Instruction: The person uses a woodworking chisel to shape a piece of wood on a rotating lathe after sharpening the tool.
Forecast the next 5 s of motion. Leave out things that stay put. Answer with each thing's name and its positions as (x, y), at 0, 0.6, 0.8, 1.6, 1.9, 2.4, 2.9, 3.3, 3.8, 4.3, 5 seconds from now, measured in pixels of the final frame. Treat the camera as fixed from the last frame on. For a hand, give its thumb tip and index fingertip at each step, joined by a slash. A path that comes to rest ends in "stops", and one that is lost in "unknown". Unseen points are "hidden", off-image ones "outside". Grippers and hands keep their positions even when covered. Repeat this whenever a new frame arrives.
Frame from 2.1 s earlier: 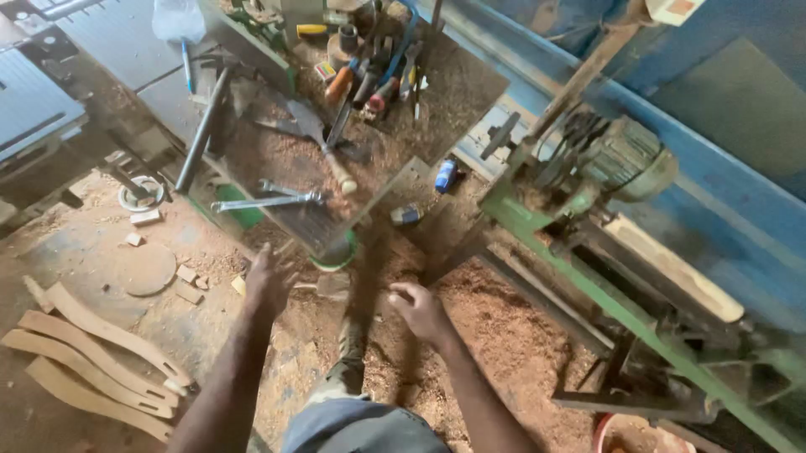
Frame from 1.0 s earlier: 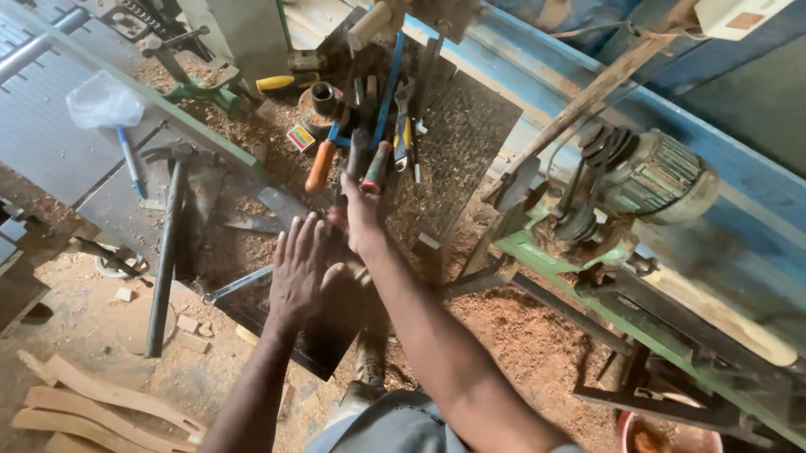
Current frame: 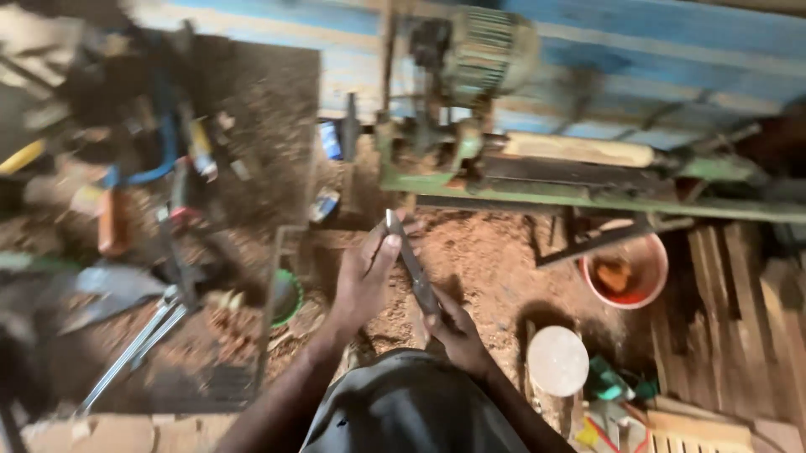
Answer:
pointed chisel with dark handle: (414, 269) (525, 254) (531, 253) (540, 238) (509, 218) (412, 223) (320, 216) (329, 194) stops
left hand: (392, 236)/(397, 207) (518, 213)/(517, 196) (472, 163)/(472, 155) unknown
right hand: (427, 319)/(418, 284) (566, 289)/(525, 277) (556, 297)/(536, 279) (558, 260)/(533, 260) (535, 237)/(501, 231) (441, 237)/(432, 243) (347, 194)/(339, 201) (350, 185)/(342, 187) stops

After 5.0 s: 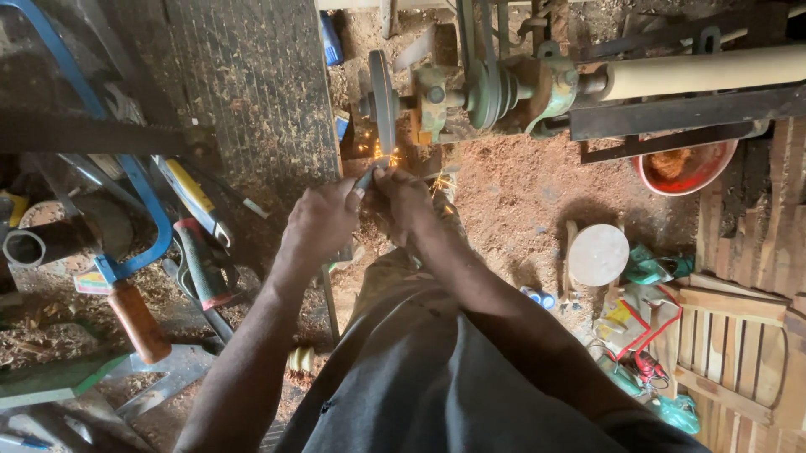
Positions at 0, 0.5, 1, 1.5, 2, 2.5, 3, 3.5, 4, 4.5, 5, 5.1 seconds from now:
pointed chisel with dark handle: (359, 189) (358, 192) (329, 231) (323, 224) (321, 222) (320, 222) (320, 224) (320, 225) (318, 231) (304, 283) (217, 367) (197, 380)
flat steel file: (214, 320) (214, 320) (214, 320) (214, 320) (214, 320) (214, 320) (214, 320) (214, 320) (214, 320) (214, 320) (192, 388) (201, 362)
left hand: (359, 191)/(356, 199) (355, 199)/(357, 206) (361, 220)/(351, 197) (358, 208)/(344, 179) (354, 204)/(340, 187) (351, 204)/(340, 171) (351, 204)/(341, 185) (351, 207)/(341, 184) (351, 211)/(339, 182) (309, 313)/(287, 268) (196, 434)/(171, 447) (227, 415)/(221, 429)
right hand: (381, 169)/(372, 179) (385, 173)/(373, 184) (385, 191)/(375, 186) (378, 175)/(369, 185) (378, 174)/(366, 186) (378, 174)/(363, 187) (378, 172)/(364, 188) (378, 171)/(360, 193) (374, 177)/(361, 200) (341, 282)/(323, 253) (267, 384)/(235, 365) (247, 392)/(201, 367)

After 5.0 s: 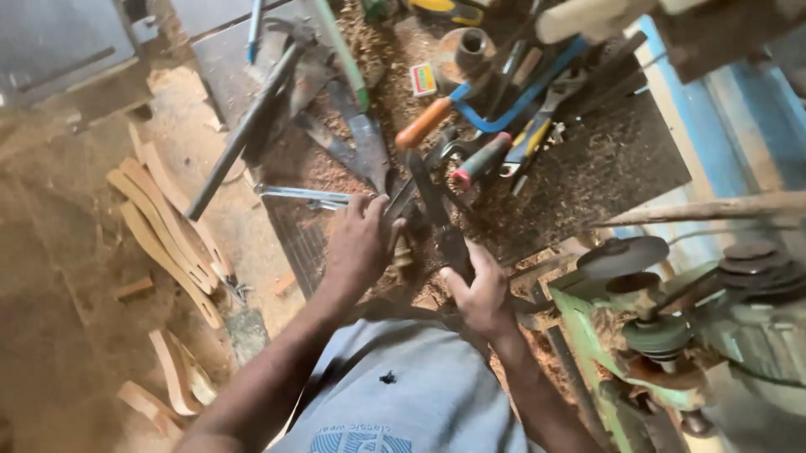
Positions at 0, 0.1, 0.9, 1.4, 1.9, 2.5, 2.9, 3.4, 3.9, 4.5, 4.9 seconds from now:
pointed chisel with dark handle: (440, 220) (425, 206) (424, 175) (427, 192) stops
flat steel file: (404, 198) (412, 191) (317, 247) (313, 225) (329, 195) (341, 191) stops
long flat round-nosed steel chisel: hidden hidden hidden (381, 218) (391, 203) (497, 361) (558, 436) outside (553, 439) (505, 328) (504, 323)
left hand: (402, 221)/(388, 203) (391, 230)/(375, 226) (287, 318)/(300, 330) (302, 286)/(317, 292) (378, 264)/(362, 267) (484, 333)/(496, 326) (581, 436)/(589, 430) outside (577, 413)/(589, 393) (546, 324)/(560, 311) (551, 324)/(562, 317)
right hand: (445, 268)/(455, 239) (436, 253)/(448, 212) (396, 222)/(406, 207) (384, 224)/(396, 217) (423, 232)/(421, 228) (497, 390)/(504, 386) (534, 443)/(547, 441) outside (549, 443)/(550, 411) (521, 333)/(500, 319) (524, 327)/(514, 309)

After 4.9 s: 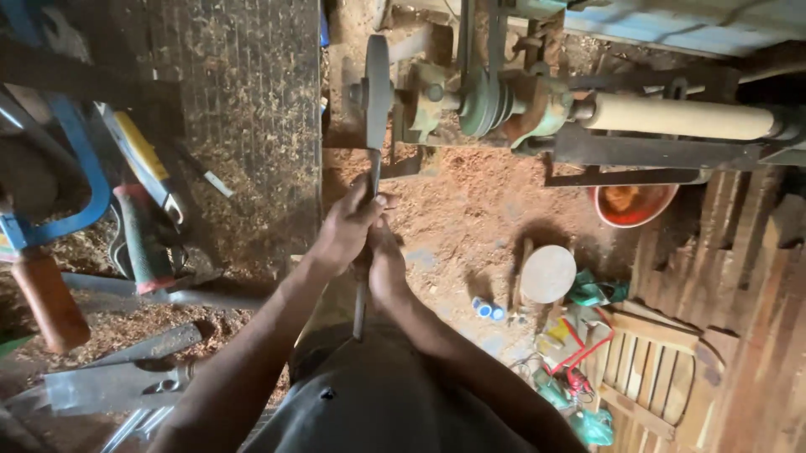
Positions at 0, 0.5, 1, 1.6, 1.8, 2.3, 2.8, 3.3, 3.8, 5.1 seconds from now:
long flat round-nosed steel chisel: (366, 245) (371, 245) (373, 240) (371, 245) (369, 245) (370, 240) (370, 234) (376, 214) (372, 237) (372, 243)
left hand: (381, 199)/(383, 178) (379, 192)/(388, 184) (379, 179)/(387, 179) (381, 185)/(387, 175) (381, 187)/(385, 173) (374, 185)/(379, 190) (380, 180)/(374, 184) (379, 166)/(357, 163) (381, 188)/(368, 192) (381, 190)/(379, 190)
right hand: (379, 223)/(359, 224) (376, 215)/(359, 226) (378, 202)/(362, 220) (379, 212)/(358, 212) (379, 211)/(358, 209) (383, 217)/(364, 197) (383, 211)/(366, 195) (387, 196)/(370, 176) (382, 220)/(360, 208) (381, 218)/(360, 219)

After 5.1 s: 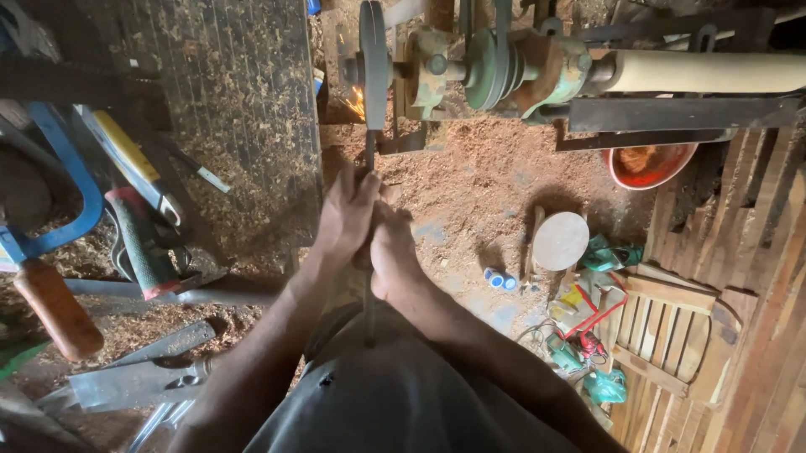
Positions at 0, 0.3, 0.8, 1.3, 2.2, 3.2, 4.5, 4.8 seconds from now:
long flat round-nosed steel chisel: (369, 237) (368, 236) (369, 227) (374, 197) (370, 231) (361, 232) (370, 258) (378, 243)
left hand: (374, 180)/(372, 181) (368, 181)/(371, 185) (368, 172)/(369, 182) (372, 134)/(352, 140) (370, 180)/(374, 190) (364, 202)/(370, 193) unknown
right hand: (376, 210)/(355, 213) (374, 209)/(356, 213) (377, 207)/(358, 189) (381, 168)/(356, 153) (378, 206)/(357, 194) (370, 213)/(358, 215) (368, 277)/(367, 252) (379, 264)/(380, 236)

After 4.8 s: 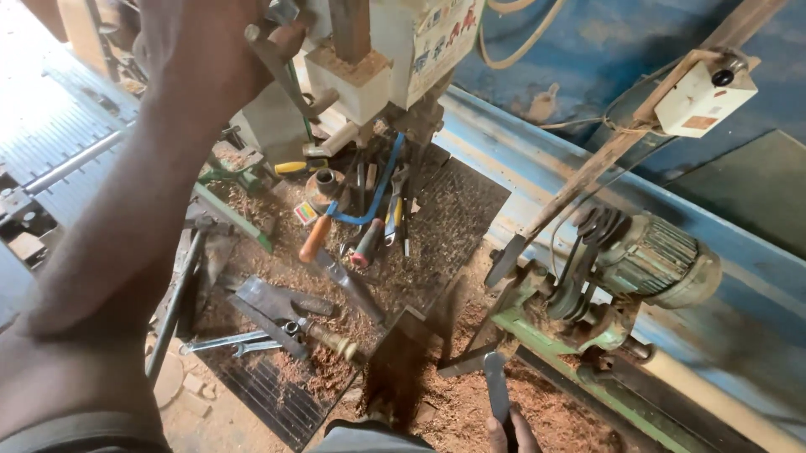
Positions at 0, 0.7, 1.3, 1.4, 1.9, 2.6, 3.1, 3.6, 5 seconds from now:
long flat round-nosed steel chisel: (501, 405) outside outside outside outside outside outside outside outside
left hand: (293, 37)/(268, 8) (200, 130)/(190, 118) outside outside outside outside outside outside outside

